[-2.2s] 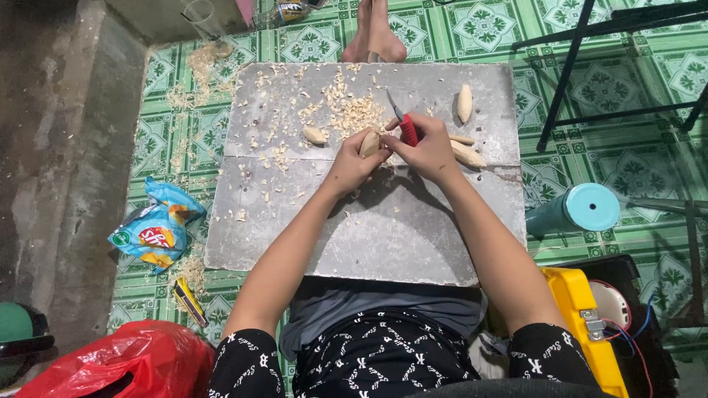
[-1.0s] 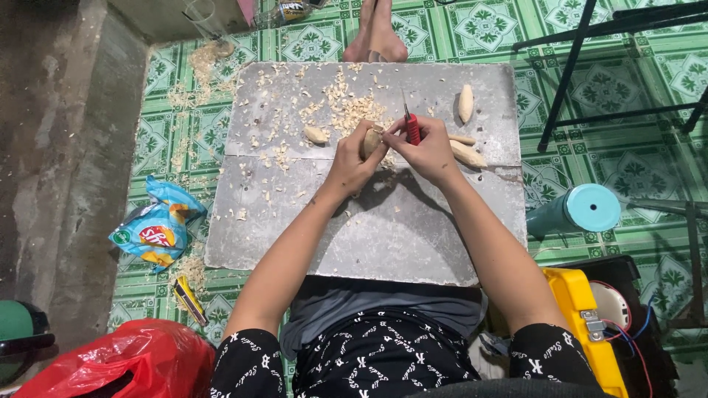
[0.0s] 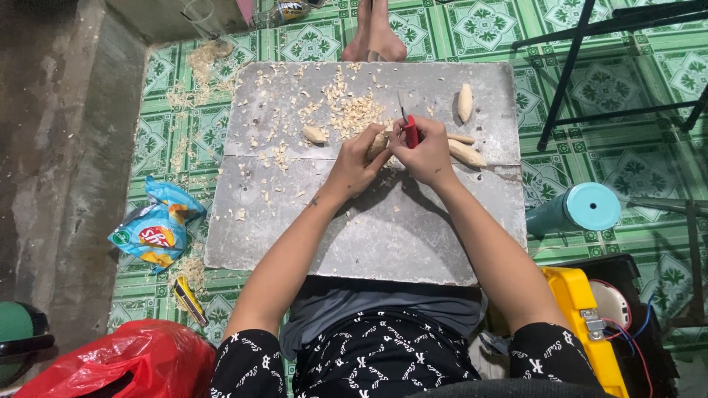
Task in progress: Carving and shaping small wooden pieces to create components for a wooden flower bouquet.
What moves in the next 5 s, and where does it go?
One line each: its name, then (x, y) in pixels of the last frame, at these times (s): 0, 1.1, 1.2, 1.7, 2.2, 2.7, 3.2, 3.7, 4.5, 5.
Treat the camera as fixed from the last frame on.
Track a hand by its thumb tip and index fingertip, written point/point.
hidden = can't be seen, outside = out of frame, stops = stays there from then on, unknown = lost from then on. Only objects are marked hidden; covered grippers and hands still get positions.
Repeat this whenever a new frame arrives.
red-handled utility knife: (409, 127) (408, 123) (408, 124) (395, 128) (385, 137) (383, 146) (382, 145) (382, 148) (384, 140) (384, 146)
thick carved wooden piece: (378, 143) (359, 132) (359, 132) (360, 133) (360, 141) (358, 142) (355, 142) (358, 142) (352, 140) (359, 140)
left hand: (392, 150)/(389, 136) (375, 129)/(374, 126) (373, 130)/(373, 127) (371, 136)/(373, 129) (382, 141)/(374, 141) (386, 153)/(367, 156) (386, 150)/(363, 153) (386, 157)/(355, 157) (389, 146)/(360, 150) (389, 155)/(365, 157)
right hand: (391, 139)/(394, 136) (394, 129)/(401, 133) (392, 127)/(403, 139) (385, 140)/(389, 122) (382, 151)/(380, 131) (385, 159)/(378, 137) (386, 158)/(380, 134) stops

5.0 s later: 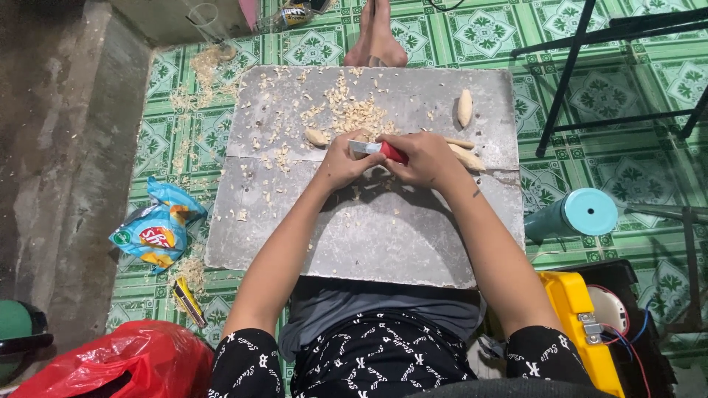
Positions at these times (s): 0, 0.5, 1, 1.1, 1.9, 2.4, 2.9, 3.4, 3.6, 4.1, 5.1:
left hand: (388, 157)/(364, 160) (389, 153)/(362, 160) (390, 161)/(367, 159) (390, 158)/(366, 161) (393, 157)/(375, 151) (386, 155)/(367, 155) (383, 148)/(371, 140) (366, 135)/(369, 135) (363, 133)/(369, 133) (383, 155)/(369, 152) (386, 145)/(360, 154)

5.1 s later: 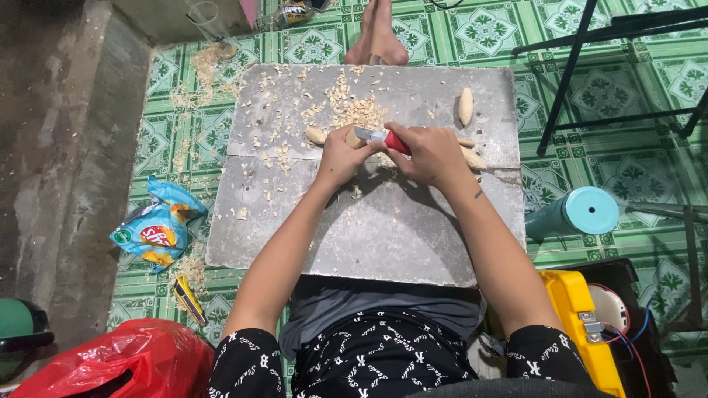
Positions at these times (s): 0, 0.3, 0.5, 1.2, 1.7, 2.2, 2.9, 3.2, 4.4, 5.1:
left hand: (388, 143)/(362, 152) (387, 144)/(366, 147) (385, 144)/(367, 146) (385, 155)/(368, 155) (389, 156)/(360, 160) (391, 156)/(375, 151) (391, 161)/(365, 157) (391, 155)/(364, 157) stops
right hand: (391, 152)/(389, 128) (390, 153)/(390, 127) (390, 153)/(387, 128) (389, 163)/(381, 139) (393, 160)/(385, 136) (390, 163)/(381, 141) (391, 163)/(386, 143) (391, 159)/(385, 139) stops

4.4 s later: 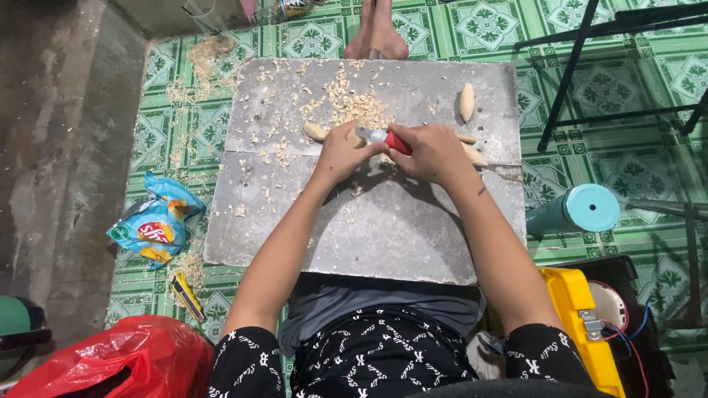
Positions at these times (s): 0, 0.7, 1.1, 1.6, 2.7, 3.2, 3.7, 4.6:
red-handled utility knife: (387, 137) (386, 140) (387, 134) (386, 134) (411, 123) (418, 123) (422, 127) (412, 139)
thick carved wooden piece: (355, 137) (356, 139) (355, 134) (354, 133) (376, 142) (387, 137) (389, 143) (384, 161)
left hand: (391, 148)/(363, 150) (391, 148)/(363, 154) (389, 142)/(358, 148) (387, 134)/(369, 142) (391, 147)/(384, 138) (395, 147)/(393, 135) (398, 150)/(395, 133) (378, 164)/(372, 144)
right hand: (392, 152)/(391, 130) (391, 153)/(387, 129) (391, 149)/(393, 126) (385, 148)/(385, 132) (387, 134)/(391, 132) (389, 131)/(396, 127) (398, 136)/(402, 137) (414, 152)/(419, 139)

